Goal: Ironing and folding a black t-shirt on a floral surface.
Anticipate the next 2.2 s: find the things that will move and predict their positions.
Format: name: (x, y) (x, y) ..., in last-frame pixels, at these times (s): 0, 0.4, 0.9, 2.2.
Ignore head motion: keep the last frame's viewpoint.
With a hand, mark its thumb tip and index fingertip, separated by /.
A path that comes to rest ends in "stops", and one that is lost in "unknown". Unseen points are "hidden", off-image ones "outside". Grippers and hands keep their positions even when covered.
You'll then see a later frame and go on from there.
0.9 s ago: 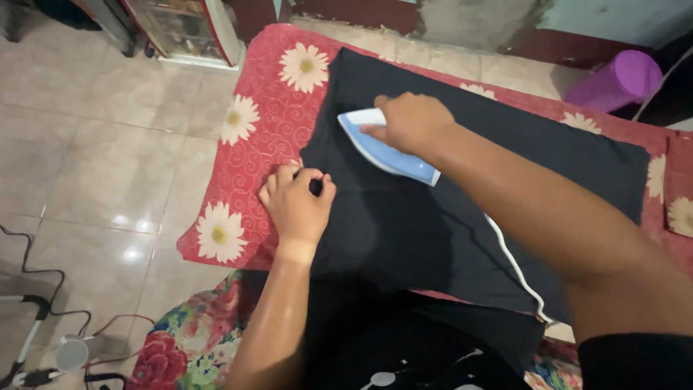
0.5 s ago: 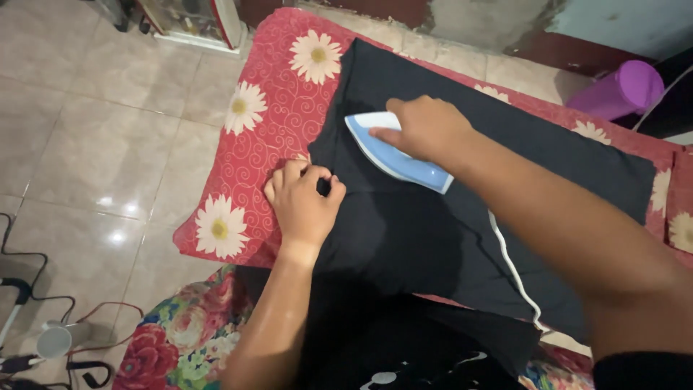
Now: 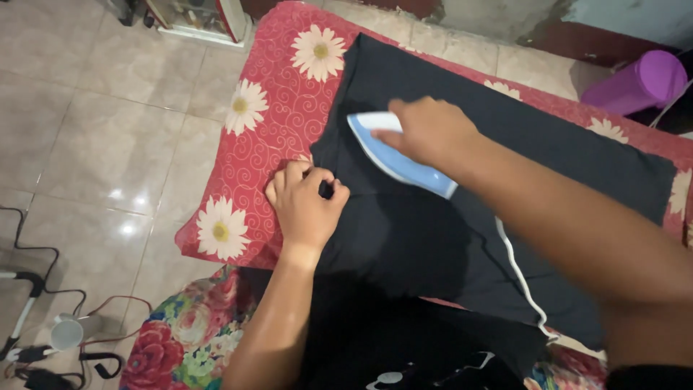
blue and white clothes iron: (402, 154) (396, 165) (393, 182) (449, 181)
right hand: (374, 133)/(396, 116) (368, 139)/(391, 122) (365, 153)/(389, 140) (429, 163)/(444, 152)

